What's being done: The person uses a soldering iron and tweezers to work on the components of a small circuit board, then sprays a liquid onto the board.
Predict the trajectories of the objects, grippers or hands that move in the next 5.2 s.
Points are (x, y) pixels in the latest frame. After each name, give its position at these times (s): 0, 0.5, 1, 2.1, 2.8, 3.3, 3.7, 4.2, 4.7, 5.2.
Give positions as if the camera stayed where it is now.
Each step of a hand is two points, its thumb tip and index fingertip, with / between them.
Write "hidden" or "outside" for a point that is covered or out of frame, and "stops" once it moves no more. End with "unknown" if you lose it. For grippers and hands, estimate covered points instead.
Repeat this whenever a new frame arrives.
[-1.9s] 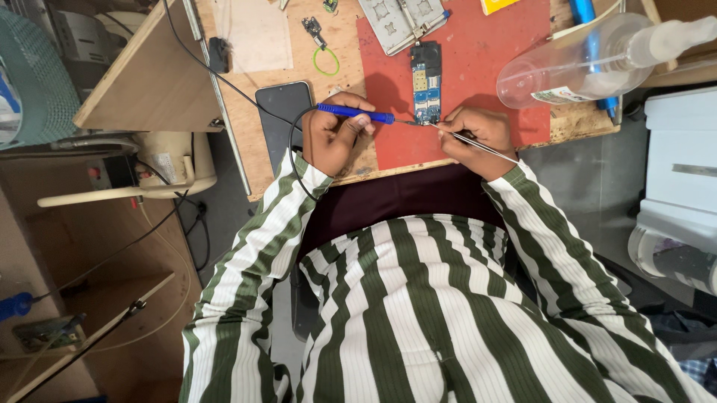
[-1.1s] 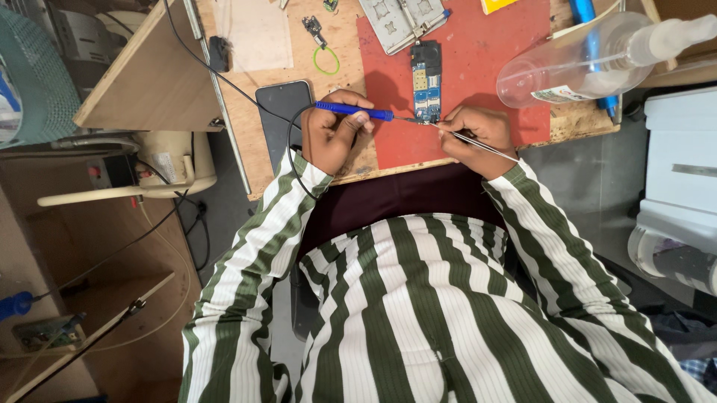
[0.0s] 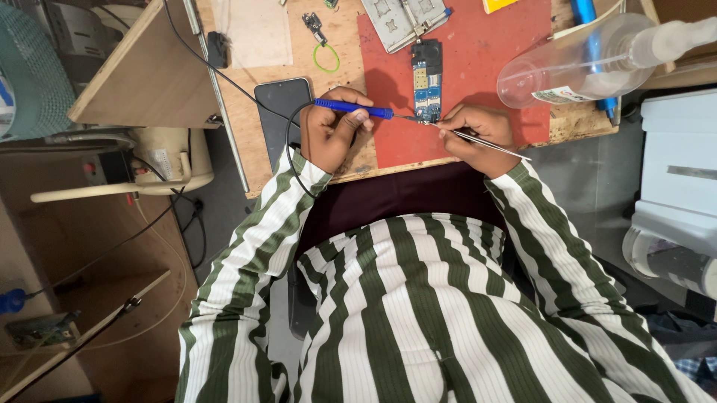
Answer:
right hand: (445, 134)/(445, 130) (444, 133)/(447, 130) (446, 135)/(446, 131) (447, 135)/(449, 131) (443, 138)/(446, 134) (441, 137)/(443, 133) (441, 136)/(442, 132) (440, 136)/(442, 131) (439, 135)/(440, 130) (441, 121)/(444, 114)

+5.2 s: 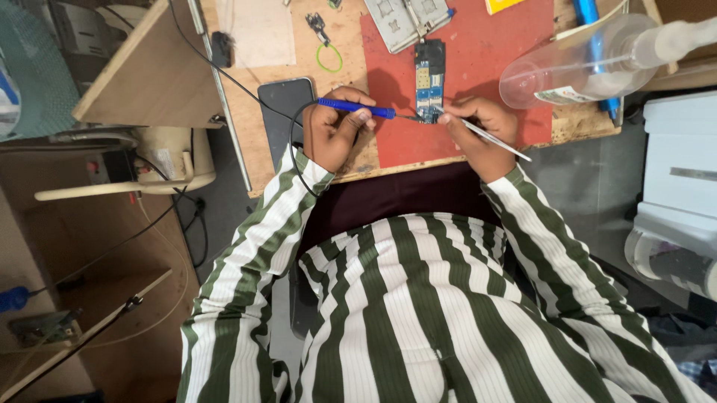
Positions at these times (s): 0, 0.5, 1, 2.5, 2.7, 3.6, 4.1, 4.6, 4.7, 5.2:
metal tweezers: (484, 133) (471, 138) (472, 132) (457, 63) stops
clear plastic spray bottle: (599, 63) (599, 63) (599, 63) (599, 63) (599, 63) (488, 202) (480, 196) (495, 210) (497, 224) (498, 245)
right hand: (443, 121)/(447, 115) (435, 126)/(436, 120) (439, 119)/(439, 104) (465, 122)/(478, 128) (523, 122)/(570, 126) (447, 178)/(461, 117) (440, 165)/(449, 117) (458, 187)/(464, 123) (457, 205)/(457, 140) (452, 226)/(431, 173)

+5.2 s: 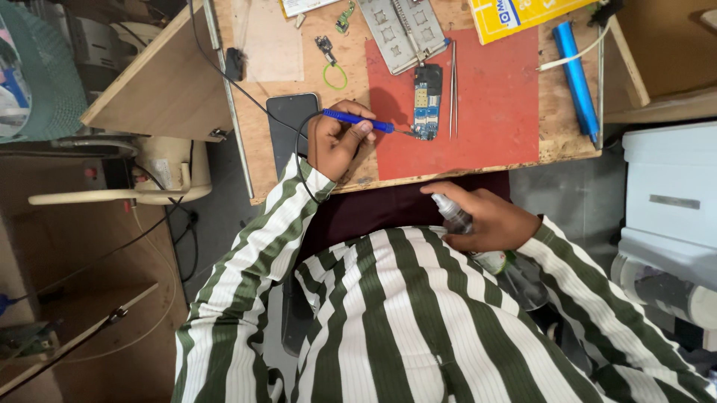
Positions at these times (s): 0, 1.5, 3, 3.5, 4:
blue soldering iron: (364, 122) (363, 119) outside outside outside
clear plastic spray bottle: (493, 255) (469, 209) (485, 179) (487, 176) (508, 162)
left hand: (367, 121)/(371, 119) (367, 120)/(369, 117) outside unknown
right hand: (448, 237)/(429, 185) (439, 161)/(447, 131) (479, 134)/(493, 97) (474, 131)/(486, 92) (517, 121)/(545, 74)

